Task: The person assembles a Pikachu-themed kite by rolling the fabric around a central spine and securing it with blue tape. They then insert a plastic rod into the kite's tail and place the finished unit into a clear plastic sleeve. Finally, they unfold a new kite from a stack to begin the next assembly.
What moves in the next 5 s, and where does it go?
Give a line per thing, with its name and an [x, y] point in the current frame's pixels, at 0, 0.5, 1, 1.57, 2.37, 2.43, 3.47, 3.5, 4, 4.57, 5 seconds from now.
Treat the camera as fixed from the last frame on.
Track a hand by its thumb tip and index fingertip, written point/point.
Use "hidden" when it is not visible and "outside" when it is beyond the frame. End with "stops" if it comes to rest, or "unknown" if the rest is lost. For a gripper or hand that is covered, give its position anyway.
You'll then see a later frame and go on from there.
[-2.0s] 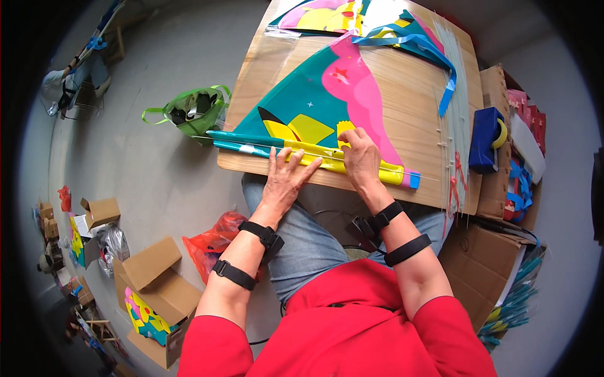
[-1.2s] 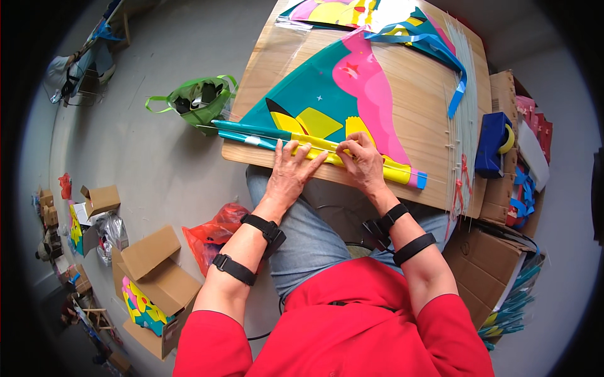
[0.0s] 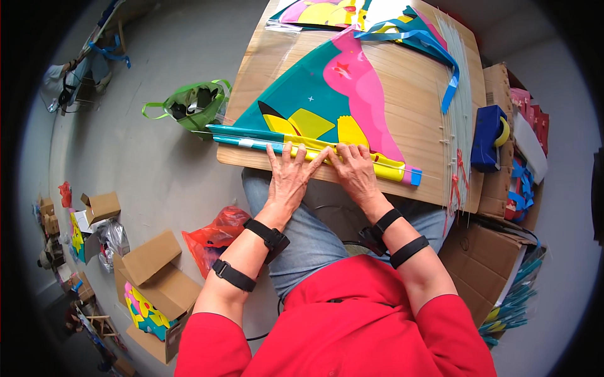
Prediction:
teal, pink and yellow Pikachu kite: [321, 115] [325, 113] [315, 111] [326, 118] [320, 129] [322, 128] [337, 135] stops
blue ribbon kite tail: [427, 41] [427, 41] [427, 41] [427, 41] [427, 41] [427, 41] [414, 103] [415, 103] [424, 106] [417, 100] [443, 107]
left hand: [300, 171]/[326, 149] [312, 182]/[320, 146] [315, 179]/[309, 151] [321, 183]/[315, 153] [310, 169]/[306, 143] [312, 165]/[309, 138] [311, 164]/[311, 135] [311, 164]/[311, 134] [312, 167]/[312, 134] stops
right hand: [339, 164]/[330, 149] [349, 174]/[346, 158] [347, 72]/[343, 68] [337, 53]/[334, 50] [362, 149]/[352, 135] [360, 148]/[350, 135] [403, 143]/[408, 146] [407, 140]/[411, 144] [437, 127]/[433, 122] [402, 124]/[403, 123] [440, 113]/[436, 109]

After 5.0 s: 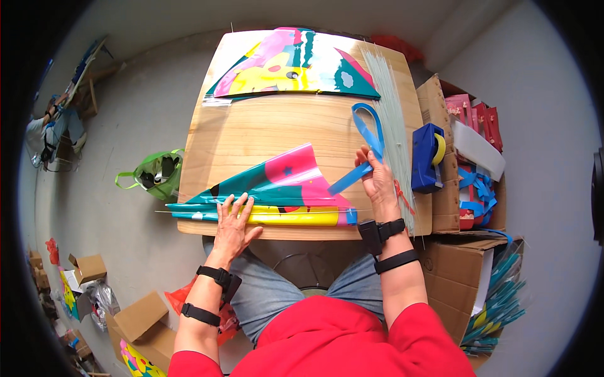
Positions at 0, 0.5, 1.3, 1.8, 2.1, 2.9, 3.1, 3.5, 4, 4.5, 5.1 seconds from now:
blue ribbon kite tail: [374, 143] [387, 178] [384, 154] [419, 148] [405, 161] [364, 170] [387, 163] [402, 168] [388, 176] [388, 173] [379, 161]
right hand: [371, 151]/[368, 147] [361, 183]/[361, 193] [396, 132]/[391, 128] [459, 109]/[454, 107] [450, 138]/[453, 147] [386, 171]/[391, 163] [428, 130]/[429, 130] [485, 120]/[485, 101] [350, 175]/[355, 178] [364, 169]/[368, 173] [365, 155]/[361, 152]

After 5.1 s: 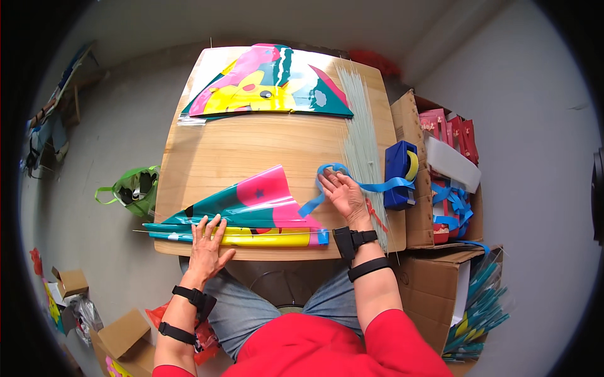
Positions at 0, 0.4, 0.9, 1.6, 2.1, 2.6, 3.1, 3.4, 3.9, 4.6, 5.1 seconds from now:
blue ribbon kite tail: [351, 180] [350, 185] [350, 180] [352, 171] [305, 182] [311, 185] [344, 177] [346, 170] [309, 180] [280, 210] [290, 200]
left hand: [231, 253]/[225, 220] [233, 252]/[226, 219] [233, 251]/[226, 219] [233, 244]/[226, 218] [254, 239]/[245, 209] [306, 206]/[309, 204] [304, 212]/[307, 212] [298, 213]/[299, 203] [262, 211]/[260, 196] [235, 214]/[236, 206] [235, 209]/[233, 202]
right hand: [337, 175]/[334, 172] [331, 204]/[333, 209] [331, 182]/[325, 177] [356, 147]/[342, 139] [322, 151]/[294, 149] [306, 195]/[308, 160] [385, 148]/[375, 138] [406, 143]/[398, 130] [368, 160]/[360, 145] [306, 201]/[321, 181] [264, 206]/[261, 201]

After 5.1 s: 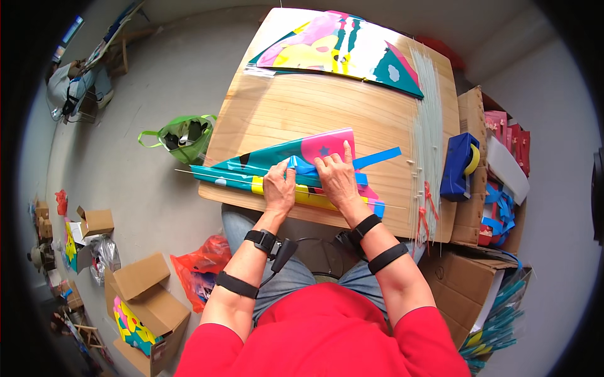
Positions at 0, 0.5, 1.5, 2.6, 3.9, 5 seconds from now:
blue ribbon kite tail: [351, 166] [327, 169] [304, 168] [299, 173] [304, 172] [304, 172]
left hand: [292, 165]/[291, 158] [295, 161]/[294, 153] [265, 157]/[265, 147] [247, 168]/[246, 157] [273, 209]/[272, 180] [258, 193]/[257, 171]
right hand: [322, 167]/[320, 162] [313, 178]/[318, 148] [347, 174]/[346, 164] [332, 192]/[340, 176] [333, 215]/[336, 190] [335, 212]/[336, 196]

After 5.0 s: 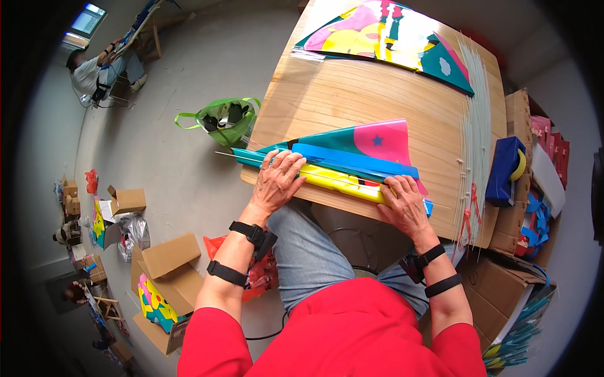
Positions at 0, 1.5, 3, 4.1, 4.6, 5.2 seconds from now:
teal, pink and yellow Pikachu kite: [340, 163] [345, 154] stops
left hand: [304, 181]/[305, 158] [304, 157]/[306, 147] [306, 156]/[308, 146] [327, 178]/[335, 152] [327, 177]/[329, 145] [299, 161]/[302, 136]
right hand: [382, 206]/[385, 190] [389, 173]/[392, 166] [390, 172]/[390, 160] [375, 183]/[382, 159] [378, 188]/[380, 161] [378, 193]/[392, 164]

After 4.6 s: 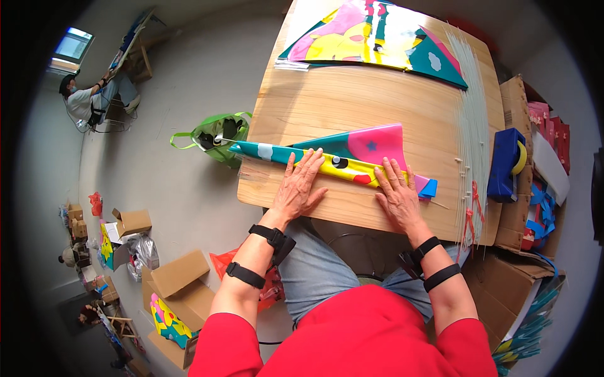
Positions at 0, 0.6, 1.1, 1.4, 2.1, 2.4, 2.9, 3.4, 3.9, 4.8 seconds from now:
teal, pink and yellow Pikachu kite: [338, 159] [342, 161] [344, 160] [343, 158] [351, 161] [349, 161] [350, 149] [350, 143] [349, 142] [353, 150]
left hand: [324, 190]/[322, 158] [294, 176]/[294, 151] [308, 173]/[314, 149] [342, 184]/[349, 159] [335, 181]/[346, 160] [331, 178]/[344, 156] [337, 153]/[339, 148] [352, 149]/[361, 136] [360, 167]/[368, 149] [362, 182]/[348, 170]
right hand: [376, 195]/[376, 168] [376, 201]/[389, 170] [387, 195]/[391, 173] [380, 197]/[393, 174] [416, 211]/[425, 195] [396, 198]/[405, 177] [394, 177]/[399, 172] [396, 168]/[407, 154] [388, 160]/[390, 150] [374, 184]/[379, 184]

